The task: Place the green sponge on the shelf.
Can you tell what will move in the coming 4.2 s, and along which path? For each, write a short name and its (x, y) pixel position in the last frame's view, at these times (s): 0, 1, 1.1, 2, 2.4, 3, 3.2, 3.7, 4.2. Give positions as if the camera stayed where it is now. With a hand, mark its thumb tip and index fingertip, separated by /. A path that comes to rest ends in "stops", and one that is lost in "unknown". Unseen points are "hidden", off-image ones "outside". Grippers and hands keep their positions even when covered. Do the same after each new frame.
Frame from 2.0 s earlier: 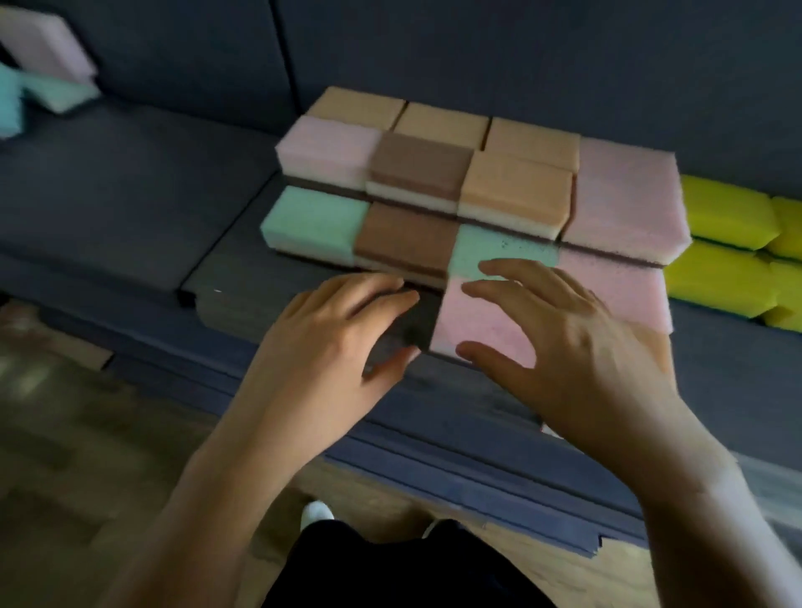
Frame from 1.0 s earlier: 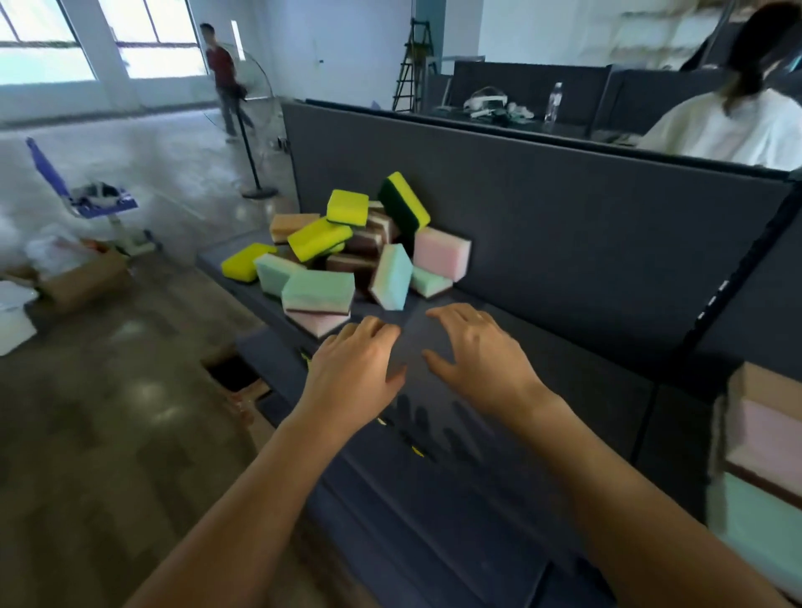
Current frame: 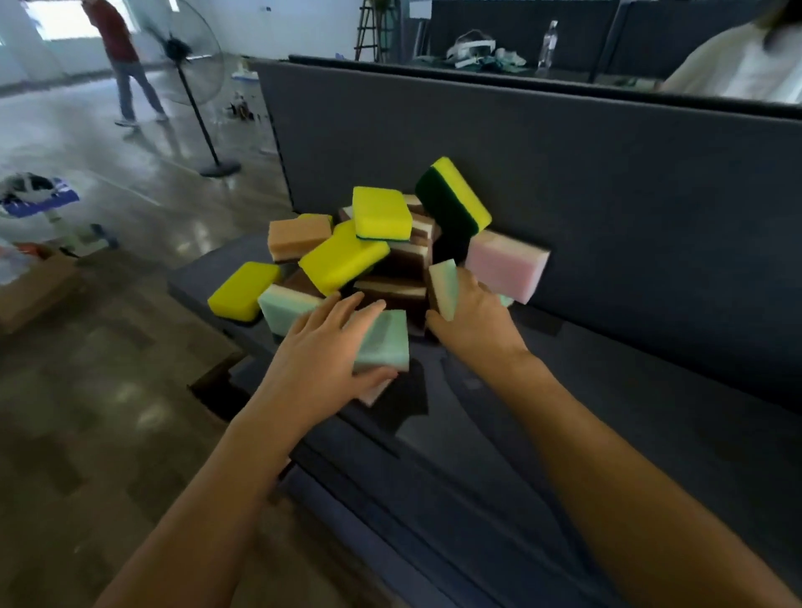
mint green sponge: (373, 340) outside outside outside stops
mint green sponge with brown pad: (446, 290) outside outside outside outside hidden outside hidden hidden
left hand: (396, 366)/(380, 295) outside outside outside outside outside outside outside outside
right hand: (431, 313)/(456, 280) outside outside outside outside unknown

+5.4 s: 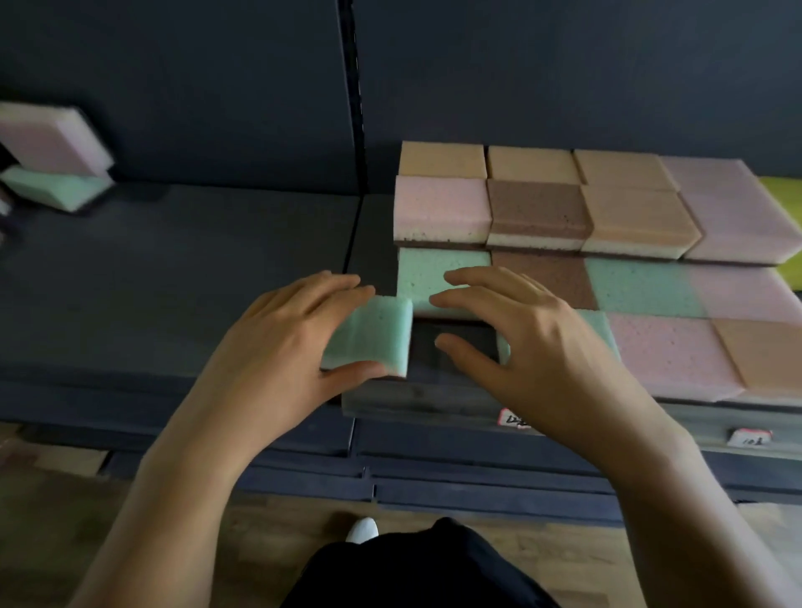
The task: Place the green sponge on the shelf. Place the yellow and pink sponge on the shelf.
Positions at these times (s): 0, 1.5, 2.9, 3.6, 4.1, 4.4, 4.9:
mint green sponge: (363, 336) (446, 329) (437, 342) stops
left hand: (381, 374)/(364, 293) (445, 374)/(453, 307) (587, 390)/(571, 326) (549, 381)/(527, 331) (138, 440)/(112, 396) outside outside
right hand: (447, 338)/(440, 298) (502, 382)/(511, 296) (625, 376)/(624, 326) (601, 360)/(594, 303) (157, 412)/(155, 341) outside outside

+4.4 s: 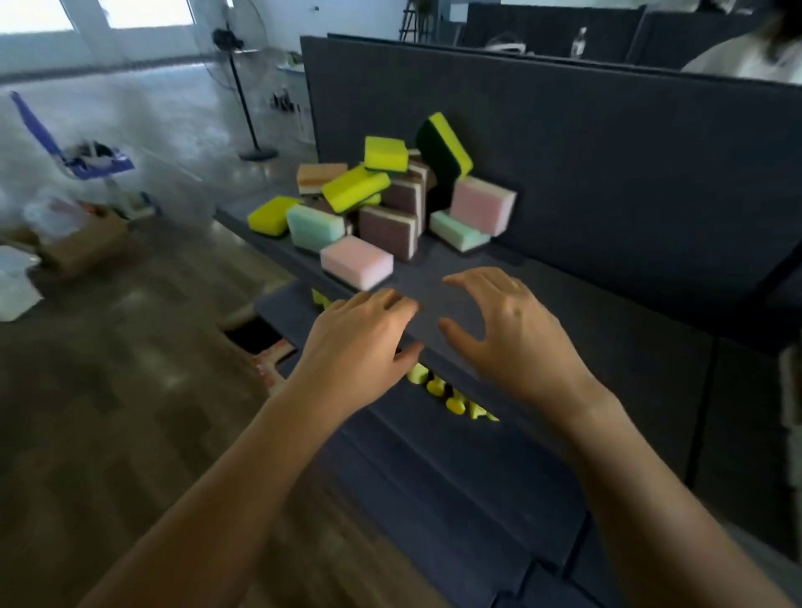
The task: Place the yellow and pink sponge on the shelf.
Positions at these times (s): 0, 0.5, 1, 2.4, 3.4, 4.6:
pink sponge: (356, 262) (356, 262) (369, 247) (655, 375) outside outside
yellow scouring sponge: (386, 154) (386, 154) (386, 154) (587, 286) outside outside
left hand: (421, 342)/(413, 309) (343, 290)/(340, 267) (347, 231)/(342, 208) (559, 325)/(607, 287) outside outside
right hand: (443, 321)/(447, 278) (355, 268)/(364, 234) (361, 260)/(375, 231) (604, 382)/(682, 362) outside outside

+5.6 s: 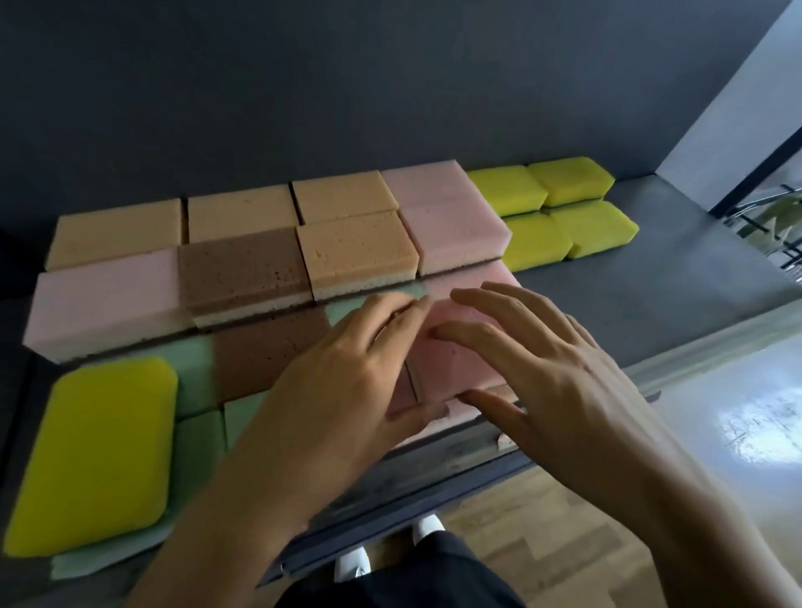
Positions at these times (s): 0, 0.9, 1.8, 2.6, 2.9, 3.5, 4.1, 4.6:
pink sponge: (454, 351) (473, 281) (484, 276) stops
yellow scouring sponge: (95, 454) (95, 454) (95, 454) (138, 438) (215, 446) (502, 325) (625, 265) (570, 222)
left hand: (458, 404)/(432, 297) (421, 313)/(408, 259) (368, 326)/(345, 271) (156, 516)/(97, 399) (207, 549)/(183, 380) (518, 376)/(485, 278) (657, 299)/(618, 219) (534, 256)/(516, 215)
right hand: (463, 406)/(442, 329) (488, 326)/(469, 263) (422, 318)/(400, 261) (183, 478)/(122, 370) (235, 498)/(200, 367) (519, 383)/(507, 295) (641, 300)/(624, 249) (582, 244)/(563, 212)

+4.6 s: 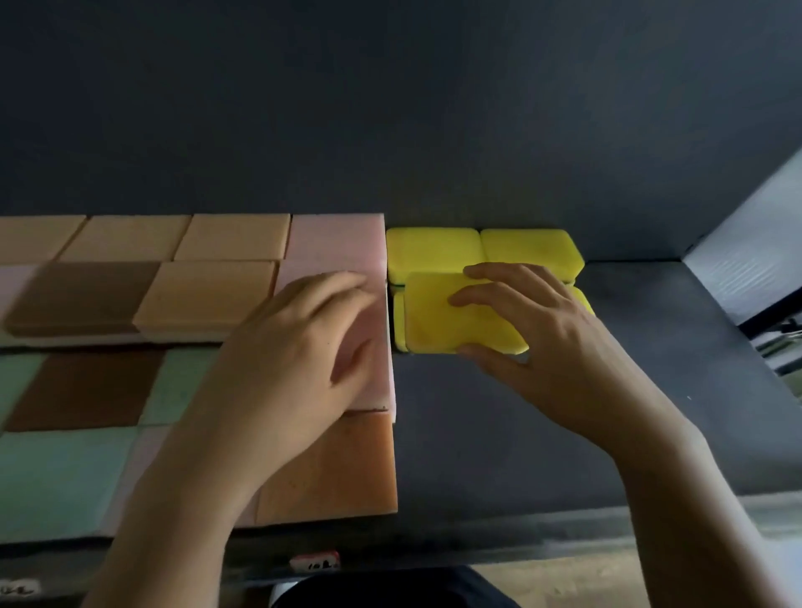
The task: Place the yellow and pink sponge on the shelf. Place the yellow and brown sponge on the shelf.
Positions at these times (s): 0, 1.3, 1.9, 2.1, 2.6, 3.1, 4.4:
yellow scouring sponge: (464, 313) (441, 305) stops
left hand: (369, 353)/(375, 296) (339, 347)/(337, 308) outside outside outside outside outside
right hand: (462, 346)/(456, 300) (422, 318)/(419, 274) (33, 505)/(38, 420) outside outside/(14, 463) outside outside

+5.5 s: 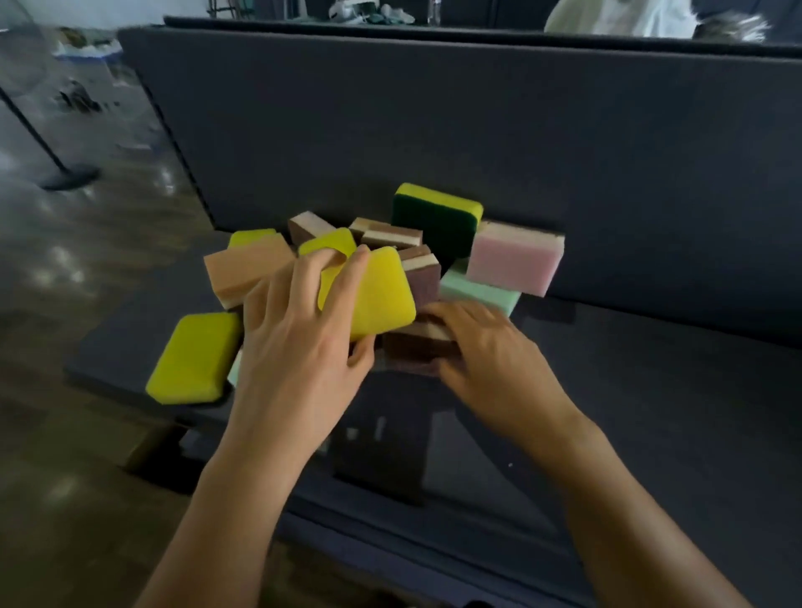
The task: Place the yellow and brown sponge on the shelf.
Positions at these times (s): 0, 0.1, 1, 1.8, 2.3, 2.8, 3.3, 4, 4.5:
yellow scouring sponge: (370, 292) (400, 298) outside outside outside outside stops
brown sponge: (424, 343) (475, 344) outside outside outside outside hidden hidden outside
left hand: (361, 339)/(351, 253) (388, 344)/(385, 256) outside outside outside outside unknown
right hand: (439, 359)/(426, 306) (487, 369)/(481, 310) outside outside outside outside unknown

